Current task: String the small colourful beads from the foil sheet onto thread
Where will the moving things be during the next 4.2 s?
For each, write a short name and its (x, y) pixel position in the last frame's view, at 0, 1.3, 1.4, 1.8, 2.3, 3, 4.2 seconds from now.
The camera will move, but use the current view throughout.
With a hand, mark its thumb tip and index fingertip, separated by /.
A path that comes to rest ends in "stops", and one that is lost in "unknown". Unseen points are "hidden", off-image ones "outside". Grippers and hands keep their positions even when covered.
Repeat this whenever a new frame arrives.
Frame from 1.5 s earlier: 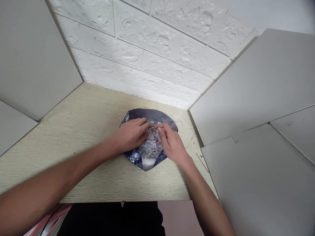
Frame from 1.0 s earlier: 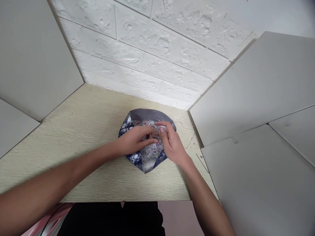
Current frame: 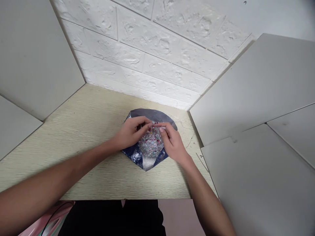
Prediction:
left hand: (151, 125)/(151, 129) (153, 132)/(150, 132) (152, 132)/(151, 132) (151, 155)/(155, 151) (152, 147)/(153, 145) (154, 130)/(155, 130) (156, 135)/(153, 133)
right hand: (161, 129)/(156, 127) (156, 133)/(152, 133) (156, 133)/(154, 134) (159, 131)/(157, 132) (159, 131)/(157, 132) (162, 132)/(161, 132) (161, 135)/(159, 135)

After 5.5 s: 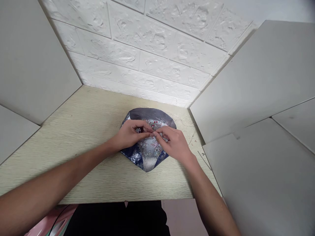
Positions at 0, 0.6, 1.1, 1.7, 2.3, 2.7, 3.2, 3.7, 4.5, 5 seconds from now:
thin beading thread: (154, 132) (155, 133) (156, 119) (155, 128) (157, 128) (157, 128) (157, 128) (159, 126) (158, 129) (157, 130)
left hand: (155, 134)/(152, 134) (153, 134)/(156, 126) (141, 111)/(134, 116) (150, 129)/(151, 131) (155, 151)/(157, 153) (154, 148)/(155, 138) (157, 144)/(158, 145) (156, 131)/(155, 129) stops
right hand: (156, 134)/(155, 136) (156, 134)/(158, 138) (170, 124)/(169, 126) (157, 131)/(153, 130) (158, 130)/(155, 130) (158, 130)/(155, 129) (158, 130)/(155, 130) (161, 129)/(158, 127) (160, 132)/(157, 131) (159, 132)/(156, 133)

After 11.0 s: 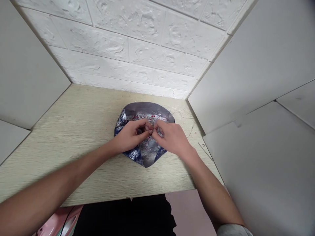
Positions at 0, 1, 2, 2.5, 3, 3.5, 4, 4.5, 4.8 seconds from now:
left hand: (153, 131)/(152, 133) (152, 133)/(151, 134) (153, 129)/(151, 126) (152, 128)/(151, 125) (151, 127)/(153, 124) (152, 128)/(153, 124) (153, 130)/(151, 126) (152, 127)/(154, 125) (152, 126)/(154, 125)

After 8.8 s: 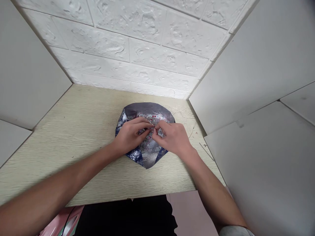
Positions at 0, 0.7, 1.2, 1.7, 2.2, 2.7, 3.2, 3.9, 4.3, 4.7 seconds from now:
thin beading thread: (154, 128) (154, 128) (154, 129) (153, 128) (153, 126) (152, 127) (153, 122) (166, 115) (152, 122) (163, 115)
left hand: (150, 129)/(155, 129) (150, 130)/(155, 130) (151, 130)/(155, 130) (151, 130)/(155, 129) (151, 128)/(157, 126) (151, 129)/(151, 130) (144, 120)/(142, 123) (126, 102)/(127, 106) (150, 125)/(149, 125) (152, 138)/(151, 134)
right hand: (156, 129)/(157, 131) (156, 130)/(158, 131) (156, 130)/(158, 131) (156, 129)/(157, 130) (155, 127)/(155, 128) (154, 128)/(155, 129) (156, 125)/(154, 126) (168, 119)/(165, 113) (153, 126)/(149, 123) (164, 116)/(160, 117)

